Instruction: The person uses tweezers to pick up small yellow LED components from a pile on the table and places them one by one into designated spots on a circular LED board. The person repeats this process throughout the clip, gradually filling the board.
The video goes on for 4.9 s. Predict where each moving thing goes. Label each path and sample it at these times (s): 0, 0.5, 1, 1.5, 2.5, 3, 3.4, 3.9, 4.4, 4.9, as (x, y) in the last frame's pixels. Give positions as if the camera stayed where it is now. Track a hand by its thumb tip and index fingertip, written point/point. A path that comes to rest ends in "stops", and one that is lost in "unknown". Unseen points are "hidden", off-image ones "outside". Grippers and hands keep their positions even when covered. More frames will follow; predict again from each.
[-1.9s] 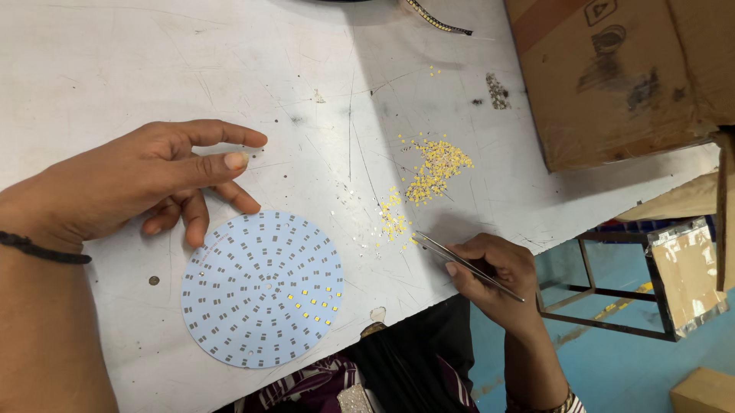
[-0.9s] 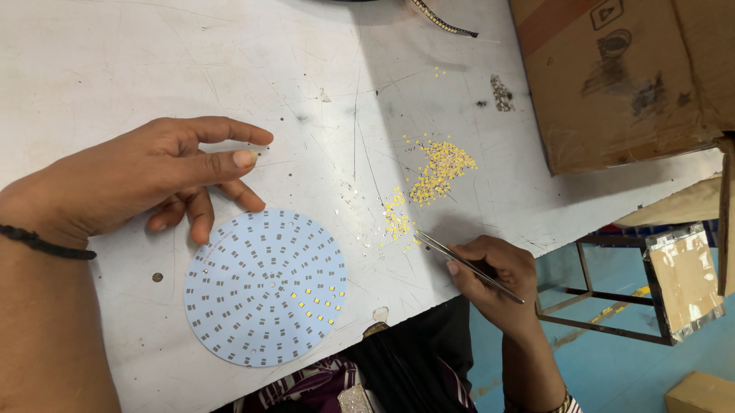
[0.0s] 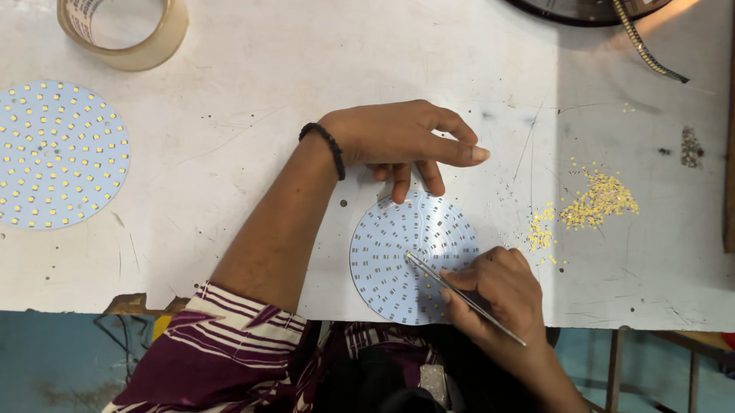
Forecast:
metal tweezers: (467, 301) (480, 303) (571, 300) (554, 297) (502, 314) (440, 304) (505, 314) (544, 283) (530, 291) (452, 290)
yellow LED chip: hidden hidden hidden hidden (445, 258) (397, 248) stops
yellow LED chip: hidden hidden hidden hidden hidden hidden hidden hidden (484, 234) (394, 248)
right hand: (439, 293)/(452, 279) (454, 298)/(460, 280) (547, 273)/(556, 270) (530, 274)/(541, 274) (473, 293)/(488, 290) (419, 286)/(430, 278) (473, 283)/(486, 278) (527, 265)/(542, 264) (504, 272)/(516, 270) (425, 289)/(436, 273)

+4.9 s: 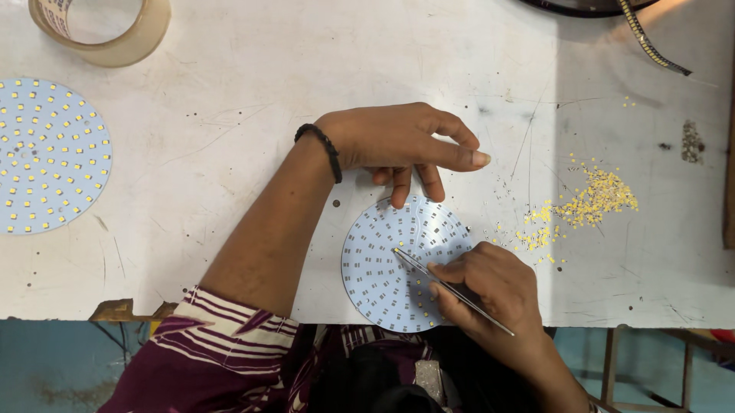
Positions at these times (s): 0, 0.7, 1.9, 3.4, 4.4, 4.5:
metal tweezers: (456, 293) (529, 291) (548, 312) (553, 291) (443, 289) (473, 296)
yellow LED chip: hidden hidden hidden (497, 242) (381, 250) (383, 250)
right hand: (429, 291)/(440, 275) (507, 271)/(518, 269) (514, 298)/(526, 293) (531, 279)/(536, 272) (420, 290)/(429, 273) (451, 287)/(461, 274)

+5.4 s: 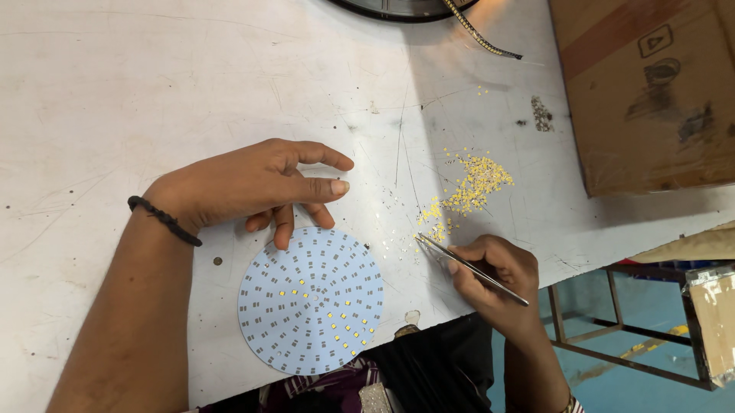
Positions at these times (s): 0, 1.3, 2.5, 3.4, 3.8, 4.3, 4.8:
metal tweezers: (473, 270) (460, 272) (345, 325) (451, 290) (449, 291) (357, 310) (341, 308)
yellow LED chip: hidden (404, 239) (281, 285) (287, 279) stops
yellow LED chip: hidden hidden hidden hidden (402, 248) (285, 279) (279, 269)
right hand: (450, 261)/(457, 257) (440, 269)/(446, 258) (320, 316)/(328, 303) (432, 277)/(440, 270) (431, 277)/(441, 274) (334, 304)/(343, 292) (317, 301)/(326, 289)

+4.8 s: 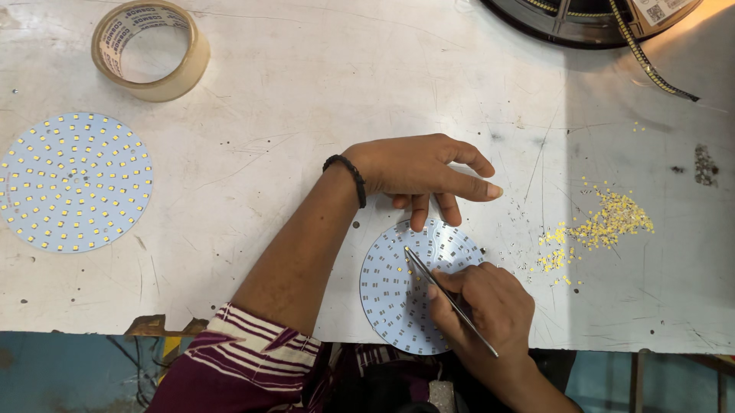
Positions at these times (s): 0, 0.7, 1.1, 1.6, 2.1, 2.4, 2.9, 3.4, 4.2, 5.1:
metal tweezers: (451, 302) (582, 307) (579, 305) (578, 303) (465, 314) (448, 305) (562, 314) (594, 333) (589, 331) (453, 300)
yellow LED chip: (407, 248) (425, 247) stops
yellow LED chip: hidden hidden hidden (546, 243) (407, 268) (396, 257) (405, 257) stops
left hand: (493, 197)/(480, 176) (493, 191)/(483, 172) (489, 194)/(481, 174) (489, 193)/(479, 173) (494, 198)/(481, 178) (494, 199)/(481, 179) (490, 195)/(479, 178) (498, 196)/(485, 173) (502, 197)/(482, 172) (505, 209)/(490, 190)
right hand: (429, 288)/(441, 280) (565, 289)/(570, 286) (557, 285)/(566, 281) (559, 283)/(565, 281) (443, 309)/(450, 292) (425, 297)/(433, 282) (539, 298)/(544, 291) (569, 313)/(580, 312) (563, 314)/(577, 311) (430, 291)/(441, 277)

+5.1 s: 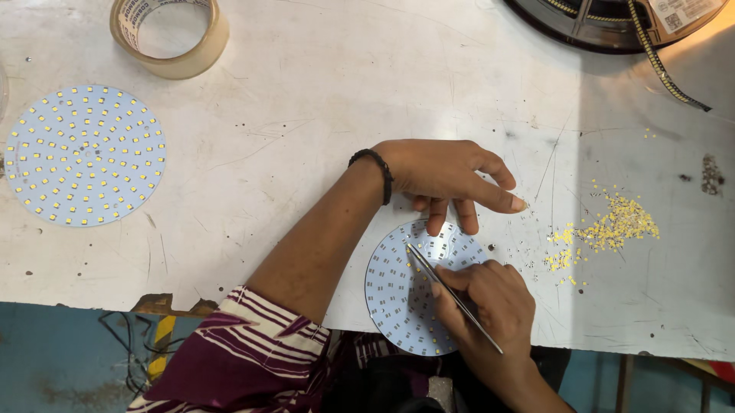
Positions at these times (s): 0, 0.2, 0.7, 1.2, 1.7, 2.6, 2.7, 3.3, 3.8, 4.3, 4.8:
metal tweezers: (455, 298) (449, 296) (602, 313) (564, 327) (574, 351) (499, 337) (471, 328) (474, 318) (599, 331) (563, 347) (565, 344)
yellow LED chip: hidden hidden hidden (514, 285) (514, 285) (440, 282) (413, 275) (409, 282) stops
right hand: (432, 288)/(444, 274) (427, 286)/(437, 269) (577, 276)/(578, 278) (547, 311)/(558, 307) (549, 330)/(566, 333) (474, 322)/(484, 312) (447, 319)/(459, 305) (449, 319)/(450, 296) (577, 303)/(582, 300) (541, 328)/(556, 325) (541, 326)/(557, 323)

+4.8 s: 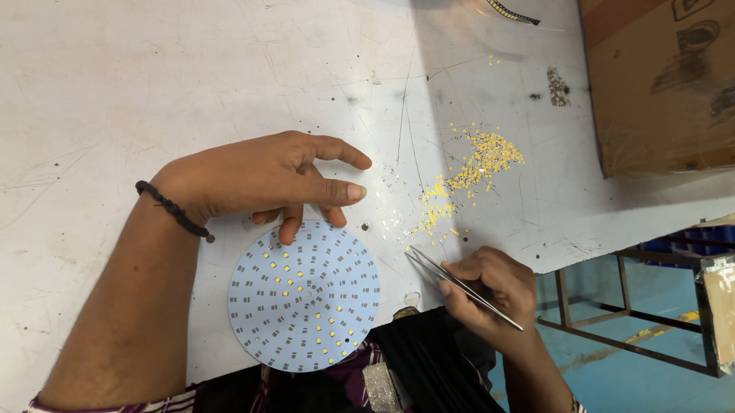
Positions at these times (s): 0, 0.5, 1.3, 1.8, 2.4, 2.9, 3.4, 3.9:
metal tweezers: (465, 288) (466, 288) (338, 304) (476, 270) (496, 280) (493, 276) (379, 298) (322, 303)
yellow LED chip: (407, 249) (408, 248) (268, 273) stops
yellow LED chip: hidden hidden hidden hidden (435, 242) (435, 242) (317, 258) (259, 262)
right hand: (441, 279)/(454, 270) (443, 277)/(453, 271) (313, 300)/(317, 286) (451, 255)/(458, 251) (471, 272)/(483, 266) (469, 271)/(477, 262) (360, 292)/(365, 286) (299, 300)/(302, 285)

